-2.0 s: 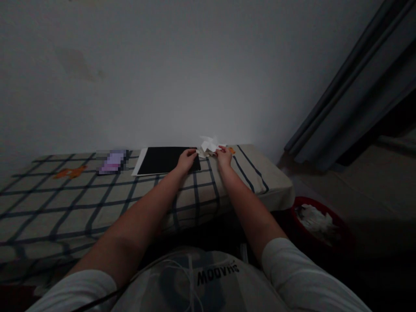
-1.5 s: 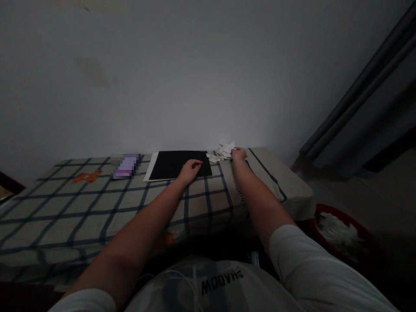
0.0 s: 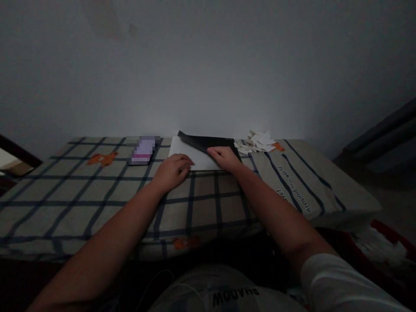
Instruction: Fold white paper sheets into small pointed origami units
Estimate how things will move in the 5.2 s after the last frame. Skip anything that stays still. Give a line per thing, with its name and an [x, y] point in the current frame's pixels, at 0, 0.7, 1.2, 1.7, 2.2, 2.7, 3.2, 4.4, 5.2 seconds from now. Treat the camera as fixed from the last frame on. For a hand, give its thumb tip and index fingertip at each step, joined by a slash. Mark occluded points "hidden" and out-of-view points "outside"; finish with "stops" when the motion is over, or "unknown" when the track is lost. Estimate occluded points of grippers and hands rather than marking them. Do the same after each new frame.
white paper sheet: [188, 156] [190, 159] [176, 130] [208, 129] [204, 149] [201, 148] stops
left hand: [189, 168]/[194, 167] [186, 171]/[186, 172] [149, 121]/[153, 122] [184, 126]/[184, 127] [197, 156]/[198, 152] [198, 159]/[201, 153] [198, 157]/[200, 157] [198, 152]/[197, 154] [200, 152]/[196, 154]
right hand: [207, 151]/[203, 155] [204, 158]/[201, 156] [203, 153]/[200, 139] [228, 127]/[225, 129] [211, 163]/[208, 164] [208, 162]/[209, 164] [210, 158]/[214, 163] [209, 161]/[211, 165] [214, 161]/[207, 162]

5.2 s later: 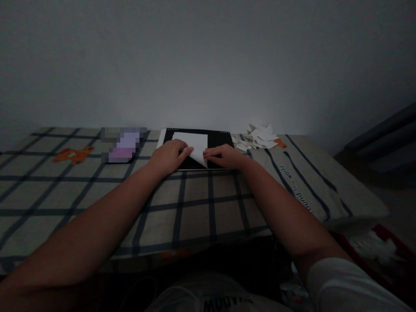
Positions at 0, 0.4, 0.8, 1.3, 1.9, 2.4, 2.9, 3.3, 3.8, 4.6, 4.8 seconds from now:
left hand: [193, 149]/[188, 150] [195, 155]/[193, 151] [198, 157]/[195, 149] [199, 159]/[195, 146] [201, 159]/[201, 148] [200, 158]/[201, 148] [201, 158]/[202, 150] [200, 156]/[201, 149] stops
right hand: [208, 159]/[201, 160] [212, 153]/[203, 146] [213, 150]/[206, 132] [213, 149]/[207, 130] [210, 151]/[204, 133] [216, 148]/[207, 131] [216, 147]/[208, 129] [213, 148]/[203, 140] [214, 149]/[201, 139] [212, 153]/[202, 137] [213, 153]/[202, 137]

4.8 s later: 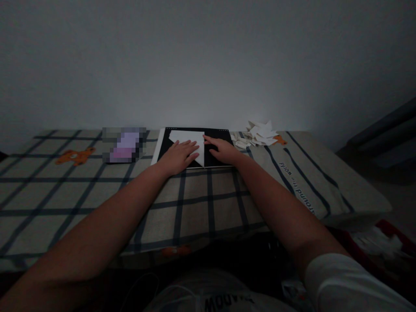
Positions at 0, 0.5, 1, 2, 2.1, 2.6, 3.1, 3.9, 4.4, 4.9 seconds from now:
left hand: [197, 154]/[199, 148] [198, 155]/[199, 147] [197, 155]/[199, 146] [198, 156]/[200, 147] [198, 156]/[200, 147] [198, 157]/[200, 147] [202, 160]/[200, 147] [205, 163]/[200, 147] [207, 167]/[199, 146] [203, 161]/[200, 147]
right hand: [212, 151]/[201, 136] [211, 152]/[202, 135] [210, 151]/[202, 134] [209, 152]/[199, 139] [209, 152]/[200, 139] [211, 152]/[201, 150] [211, 152]/[201, 150] [203, 157]/[199, 151] stops

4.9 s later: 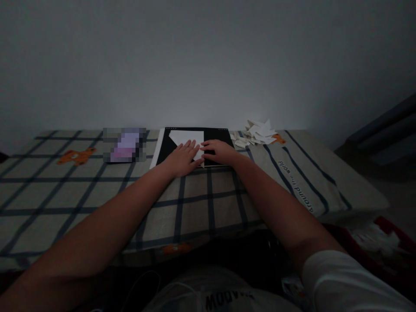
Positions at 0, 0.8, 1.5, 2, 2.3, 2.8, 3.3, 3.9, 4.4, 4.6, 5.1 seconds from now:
right hand: [204, 156]/[199, 150] [211, 148]/[203, 130] [212, 147]/[200, 133] [212, 148]/[202, 132] [211, 147]/[203, 132] [213, 147]/[203, 132] [206, 151]/[202, 136] [209, 148]/[202, 136] [214, 143]/[204, 136] [213, 146]/[203, 142] [210, 147]/[204, 146]

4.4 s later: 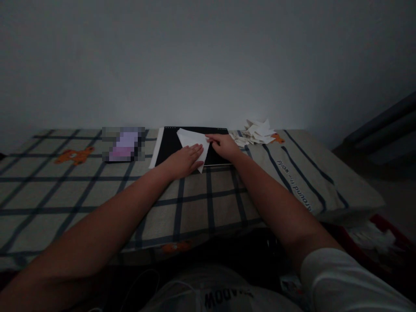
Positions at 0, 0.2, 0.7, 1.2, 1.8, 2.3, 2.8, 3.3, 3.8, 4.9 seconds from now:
left hand: [202, 163]/[203, 149] [202, 163]/[203, 150] [204, 165]/[204, 149] [206, 169]/[203, 149] [203, 162]/[203, 150] [200, 158]/[201, 146] [200, 156]/[197, 144] [201, 155]/[198, 144] [200, 154]/[197, 143] [203, 157]/[198, 143]
right hand: [214, 142]/[204, 136] [212, 145]/[202, 142] [209, 146]/[203, 146] [209, 146]/[204, 147] [210, 147]/[203, 146] [209, 148]/[197, 146] [206, 149]/[193, 146] [204, 153]/[194, 148] stops

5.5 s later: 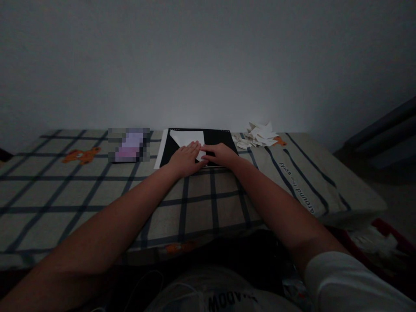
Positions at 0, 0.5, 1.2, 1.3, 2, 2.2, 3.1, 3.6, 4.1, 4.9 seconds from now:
right hand: [204, 158]/[197, 151] [204, 158]/[197, 147] [211, 149]/[204, 134] [211, 150]/[204, 135] [211, 150]/[206, 135] [211, 150]/[205, 135] [204, 156]/[200, 147] unknown

